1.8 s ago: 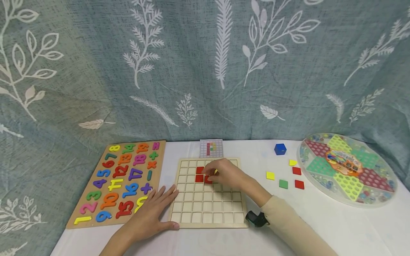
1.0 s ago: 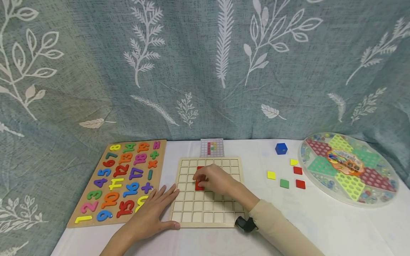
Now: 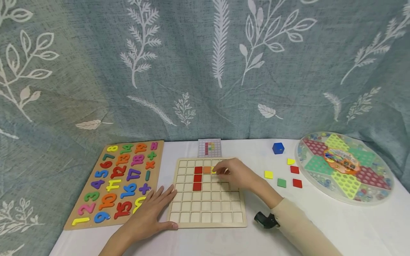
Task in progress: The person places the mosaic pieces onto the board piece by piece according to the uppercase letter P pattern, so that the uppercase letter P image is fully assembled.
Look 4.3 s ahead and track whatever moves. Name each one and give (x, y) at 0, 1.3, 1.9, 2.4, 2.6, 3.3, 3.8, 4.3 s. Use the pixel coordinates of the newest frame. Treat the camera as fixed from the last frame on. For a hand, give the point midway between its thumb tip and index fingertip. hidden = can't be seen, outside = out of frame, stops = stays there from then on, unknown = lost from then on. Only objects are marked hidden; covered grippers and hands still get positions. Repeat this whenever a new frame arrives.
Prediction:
red square tile: (297, 183) (297, 185) (297, 185) (287, 179) (278, 178) (245, 183) (223, 187) (202, 194)
right hand: (207, 173) (279, 180) (282, 181) (272, 173) (264, 173) (234, 177) (211, 181) (192, 189)

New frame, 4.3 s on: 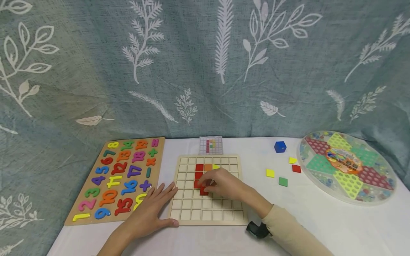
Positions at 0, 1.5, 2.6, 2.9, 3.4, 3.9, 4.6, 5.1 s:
red square tile: (297, 169) (297, 169) hidden hidden (296, 168) (296, 170) (287, 172) (266, 171)
right hand: (194, 186) (191, 185) (267, 161) (276, 164) (281, 166) (280, 169) (272, 165) (254, 165)

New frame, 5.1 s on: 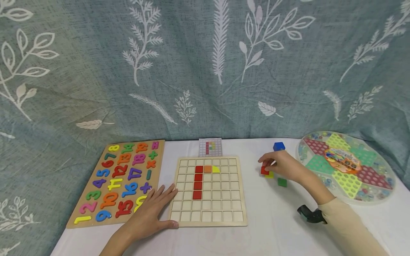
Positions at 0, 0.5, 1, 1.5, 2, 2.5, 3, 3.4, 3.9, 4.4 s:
red square tile: (265, 171) (244, 174) (226, 178) (208, 189) (198, 201) (196, 206) stops
right hand: (253, 165) (233, 168) (214, 172) (198, 182) (187, 194) (184, 198) (183, 199) (189, 197) (220, 180) (256, 172)

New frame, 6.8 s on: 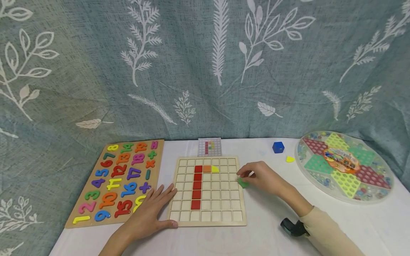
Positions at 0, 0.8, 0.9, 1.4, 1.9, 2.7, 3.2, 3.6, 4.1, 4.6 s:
green square tile: (243, 183) (217, 184) (214, 185) (207, 185) stops
right hand: (231, 177) (207, 178) (204, 178) (198, 179) (197, 180) (214, 170) (253, 157) (270, 156) (274, 159) (274, 162)

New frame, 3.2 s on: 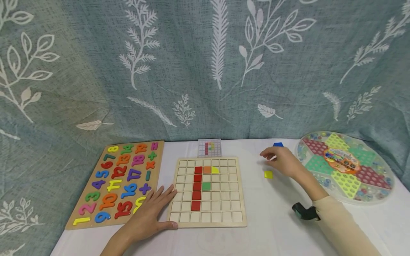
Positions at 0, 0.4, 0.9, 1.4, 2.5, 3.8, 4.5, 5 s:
yellow quarter-circle tile: (289, 161) (289, 161) (288, 161) (287, 163) (277, 165) (258, 163) (241, 170) (228, 176)
right hand: (253, 158) (269, 157) (273, 160) (274, 163) (263, 164) (249, 159) (231, 163) (218, 170)

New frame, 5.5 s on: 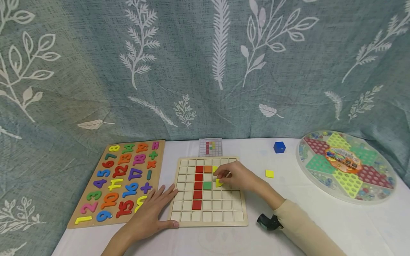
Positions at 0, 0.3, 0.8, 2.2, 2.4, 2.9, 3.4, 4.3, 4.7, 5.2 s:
yellow square tile: (270, 174) (270, 174) (270, 174) (269, 176) (269, 175) (270, 175) (271, 175) (269, 178) (260, 176) (246, 175)
right hand: (208, 177) (205, 179) (204, 180) (256, 169) (256, 173) (256, 174) (256, 174) (256, 172) (247, 170) (234, 169)

